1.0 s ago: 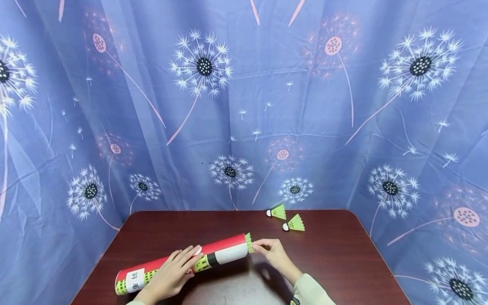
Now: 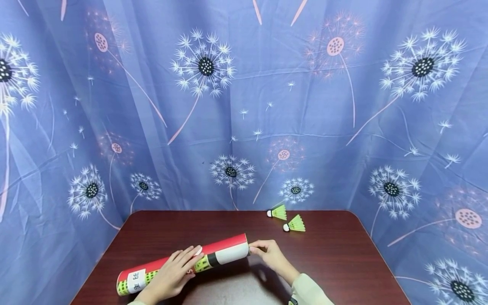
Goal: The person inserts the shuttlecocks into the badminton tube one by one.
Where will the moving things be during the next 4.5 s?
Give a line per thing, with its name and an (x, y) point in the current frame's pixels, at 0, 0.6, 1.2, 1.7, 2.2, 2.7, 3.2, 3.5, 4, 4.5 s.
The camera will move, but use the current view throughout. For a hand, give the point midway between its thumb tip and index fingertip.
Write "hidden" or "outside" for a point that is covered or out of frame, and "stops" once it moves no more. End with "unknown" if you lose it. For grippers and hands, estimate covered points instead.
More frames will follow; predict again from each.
green shuttlecock: (295, 225) (295, 225) (295, 225) (293, 226) (294, 230) (290, 231) (280, 231) (271, 231) (258, 238) (252, 240)
right hand: (251, 249) (283, 230) (306, 225) (303, 229) (302, 234) (300, 234) (291, 233) (282, 235) (268, 242) (261, 243)

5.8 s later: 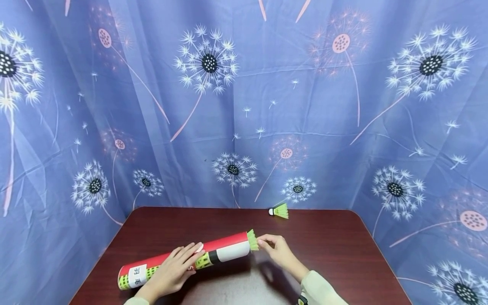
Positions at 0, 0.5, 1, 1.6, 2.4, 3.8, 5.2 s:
right hand: (258, 243) (259, 245) (253, 247) (251, 249) (277, 230) (287, 216) (285, 222)

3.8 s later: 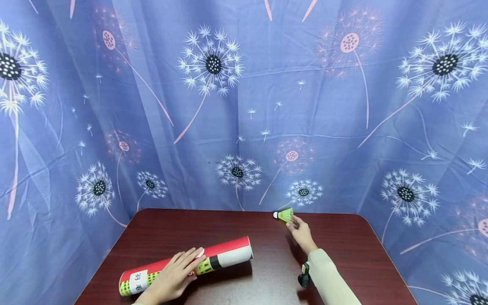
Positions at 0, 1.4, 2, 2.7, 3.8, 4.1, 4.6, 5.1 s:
green shuttlecock: (284, 215) (287, 223) (283, 225) (281, 231) (260, 246) (259, 248) (258, 251) hidden
right hand: (293, 220) (290, 226) (293, 229) (292, 234) (267, 249) (265, 251) (261, 253) (258, 254)

